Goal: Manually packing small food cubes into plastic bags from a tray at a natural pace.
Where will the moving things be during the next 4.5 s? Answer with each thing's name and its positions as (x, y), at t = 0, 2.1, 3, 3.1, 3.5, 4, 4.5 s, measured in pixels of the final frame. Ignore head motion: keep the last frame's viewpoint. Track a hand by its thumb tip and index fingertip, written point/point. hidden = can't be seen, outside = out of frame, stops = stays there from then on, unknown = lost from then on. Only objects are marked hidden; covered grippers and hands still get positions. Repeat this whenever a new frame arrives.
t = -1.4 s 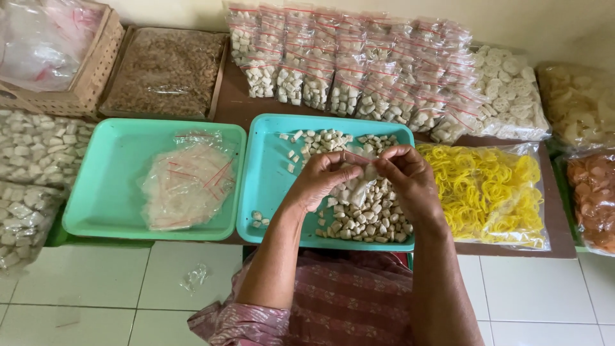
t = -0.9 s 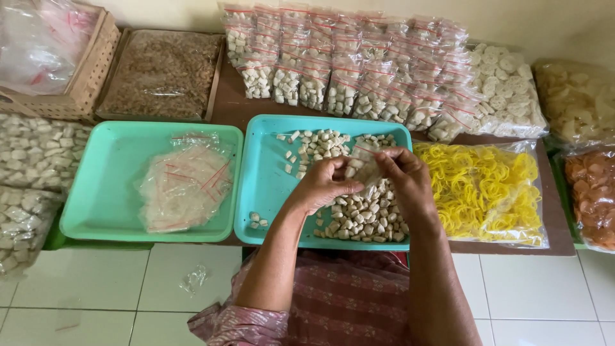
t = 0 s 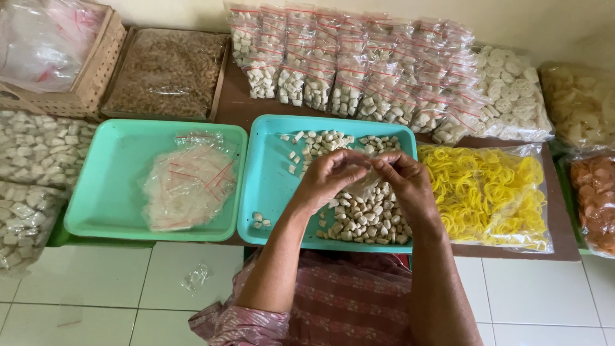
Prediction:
small clear zip bag for food cubes: (365, 179) (240, 42) (242, 63) stops
left hand: (365, 174)/(361, 164) (348, 180)/(343, 175) (191, 202)/(177, 177) (195, 197)/(166, 178) (188, 203)/(177, 177) (196, 169)/(189, 160) (190, 173)/(187, 154)
right hand: (370, 162)/(372, 162) (250, 36)/(245, 24) (365, 262)/(358, 254) (363, 257)/(356, 250) (368, 242)/(362, 235) (368, 248)/(361, 242) (354, 261)/(347, 253)

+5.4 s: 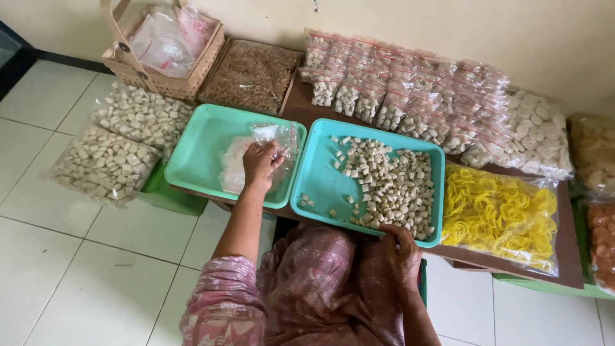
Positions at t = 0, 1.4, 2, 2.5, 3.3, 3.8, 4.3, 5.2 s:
small clear zip bag for food cubes: hidden hidden hidden (274, 164) (284, 163) (342, 224) (384, 218) (368, 242)
left hand: (274, 142)/(269, 146) (261, 143)/(269, 151) (269, 167)/(279, 151) (277, 166)/(269, 166) (291, 168)/(283, 152) (341, 217)/(333, 197) (384, 232)/(378, 211) (366, 249)/(362, 236)
right hand: (388, 238)/(383, 228) (393, 236)/(388, 226) (392, 235)/(388, 226) (394, 232)/(385, 228) (366, 226)/(364, 214) (351, 230)/(347, 220) (393, 236)/(380, 232) (369, 260)/(373, 254)

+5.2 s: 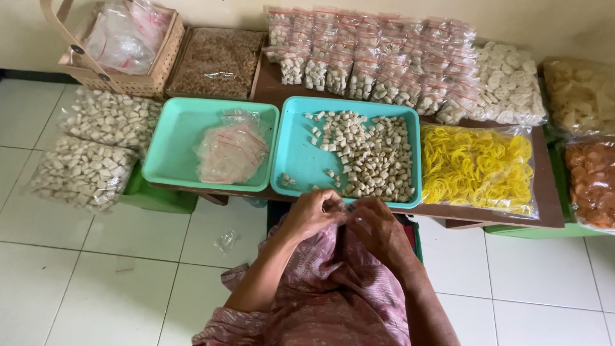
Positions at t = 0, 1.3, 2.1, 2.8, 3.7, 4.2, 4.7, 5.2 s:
small clear zip bag for food cubes: (346, 209) (345, 164) (312, 132) (349, 150) (342, 144) (335, 139) (337, 142) (329, 136)
left hand: (346, 216)/(341, 205) (334, 163)/(340, 163) (298, 135)/(299, 139) (333, 144)/(336, 153) (327, 141)/(328, 149) (318, 138)/(324, 145) (321, 136)/(321, 147) (313, 135)/(313, 144)
right hand: (349, 226)/(352, 220) (353, 155)/(343, 151) (329, 180)/(330, 182) (354, 138)/(351, 136) (348, 134)/(345, 127) (344, 171)/(342, 165) (351, 131)/(349, 123) (343, 164)/(341, 160)

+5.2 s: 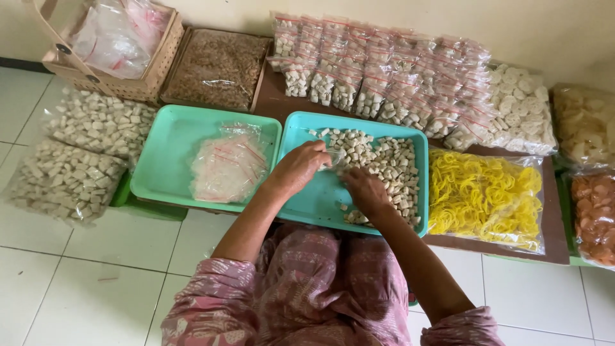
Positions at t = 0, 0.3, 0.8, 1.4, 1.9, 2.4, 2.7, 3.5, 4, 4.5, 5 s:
small clear zip bag for food cubes: (335, 160) (338, 160) (340, 161) (341, 161) (339, 163) (338, 164) (343, 164) (344, 159) (339, 157) (344, 168) (355, 164)
left hand: (318, 157)/(318, 167) (320, 158)/(320, 169) (323, 158)/(328, 168) (327, 159)/(328, 168) (326, 160)/(326, 169) (329, 158)/(330, 168) (332, 156)/(336, 168) (331, 154)/(334, 165) (331, 153)/(334, 163) (332, 165)/(335, 174) (341, 166)/(345, 173)
right hand: (347, 185)/(345, 181) (358, 159)/(360, 154) (361, 164)/(359, 160) (367, 151)/(365, 148) (352, 171)/(349, 164) (356, 147)/(358, 140) (367, 143)/(359, 138) (351, 143)/(351, 138) (363, 178)/(361, 170) (362, 180)/(360, 171) (372, 154)/(377, 152)

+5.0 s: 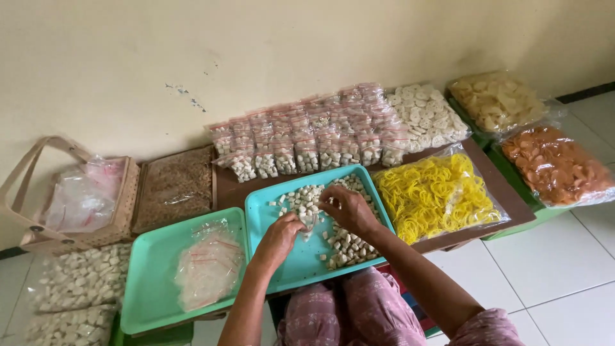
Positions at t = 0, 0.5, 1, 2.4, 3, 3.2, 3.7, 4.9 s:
small clear zip bag for food cubes: (308, 222) (310, 219) (310, 221) (310, 221) (307, 221) (313, 213) (312, 204) (310, 206)
left hand: (298, 229)/(304, 234) (296, 225)/(304, 229) (302, 224)/(308, 228) (303, 222)/(307, 226) (300, 219)/(306, 223) (304, 218)/(310, 221) (303, 212)/(309, 214) (302, 211)/(307, 214)
right hand: (319, 207)/(322, 203) (347, 212)/(341, 203) (344, 211)/(344, 209) (311, 213)/(313, 210) (339, 218)/(333, 210) (331, 199)/(326, 190) (340, 200)/(336, 195) (331, 211)/(328, 207)

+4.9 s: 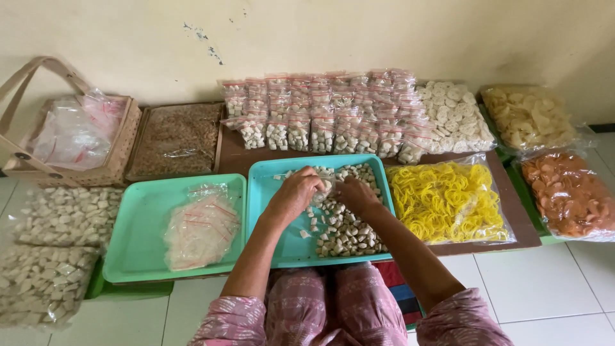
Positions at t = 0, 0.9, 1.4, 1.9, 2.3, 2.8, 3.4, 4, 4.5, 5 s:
left hand: (313, 188)/(318, 192) (313, 188)/(319, 192) (316, 187)/(321, 190) (311, 186)/(317, 192) (316, 192)/(319, 194) (316, 183)/(321, 177) (330, 187)/(321, 167) (323, 183)/(319, 165) (321, 184)/(314, 168) (317, 184)/(312, 174)
right hand: (337, 195)/(335, 190) (349, 187)/(348, 184) (331, 171)/(329, 159) (353, 207)/(349, 199) (330, 182)/(328, 170) (329, 208)/(334, 195) (319, 200)/(328, 184) (322, 187)/(329, 176) (321, 189)/(328, 175) (319, 199)/(327, 183)

